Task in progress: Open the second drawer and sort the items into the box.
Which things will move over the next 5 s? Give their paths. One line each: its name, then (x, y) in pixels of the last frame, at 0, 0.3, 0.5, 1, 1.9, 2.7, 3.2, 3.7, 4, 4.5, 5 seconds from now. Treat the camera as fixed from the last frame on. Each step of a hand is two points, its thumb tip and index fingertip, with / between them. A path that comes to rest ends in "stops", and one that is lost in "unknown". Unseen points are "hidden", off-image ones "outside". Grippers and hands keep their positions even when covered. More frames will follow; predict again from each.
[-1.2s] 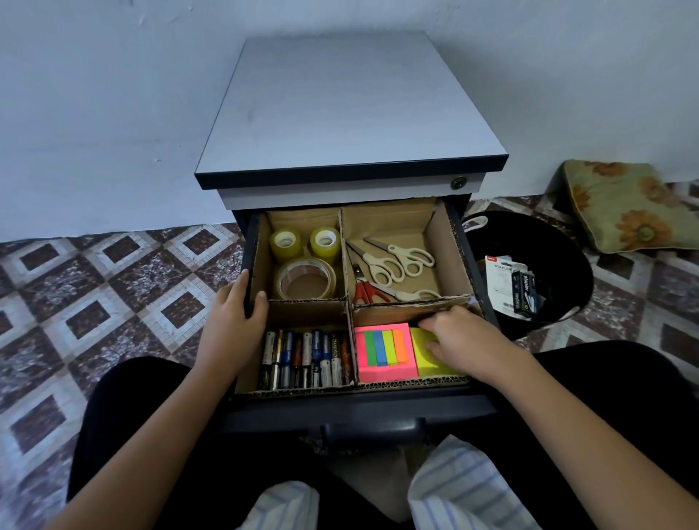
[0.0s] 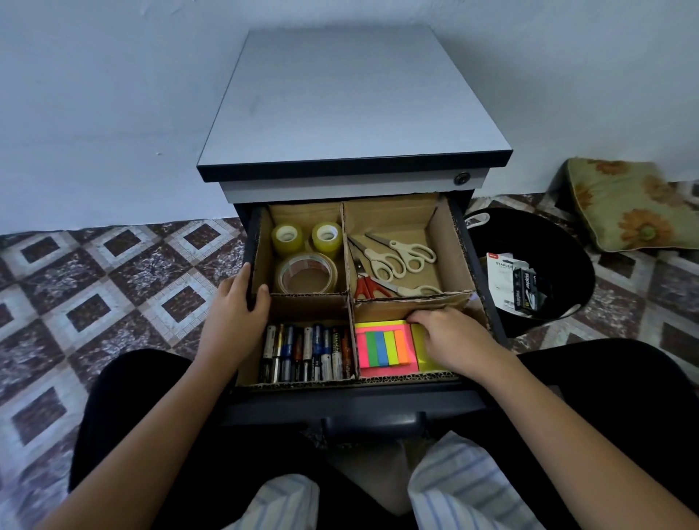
gray drawer with black handle: (360, 317) (360, 317) (360, 317) (360, 317) (360, 317) (360, 317) (360, 317) (361, 327) (361, 329) (362, 306) (358, 247)
yellow sticky note pad: (428, 350) (427, 350) (425, 349) (423, 349) (425, 352) (429, 351) (440, 381) stops
left hand: (266, 282)/(246, 255) (266, 281)/(246, 256) (266, 281)/(246, 255) (265, 280)/(246, 254) (265, 281)/(245, 254) (265, 280)/(246, 254) (265, 284)/(246, 259) (322, 390)/(314, 361) (311, 417)/(324, 373) (315, 351)/(315, 316) (319, 243)/(233, 250)
right hand: (430, 330)/(400, 317) (431, 329)/(403, 313) (432, 329)/(400, 314) (425, 331)/(397, 319) (414, 332)/(393, 327) (414, 334)/(392, 327) (428, 328)/(413, 302) (424, 424)/(412, 377) (426, 405)/(414, 369) (421, 347)/(416, 317) (400, 239)/(473, 242)

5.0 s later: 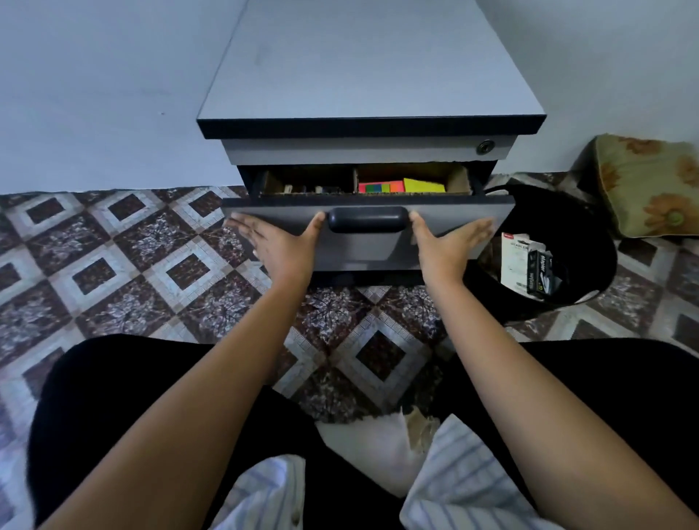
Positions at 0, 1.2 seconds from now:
gray drawer with black handle: (368, 219) (366, 201)
left hand: (327, 211)/(236, 215) (357, 249)/(308, 235)
right hand: (414, 211)/(491, 218) (380, 247)/(426, 233)

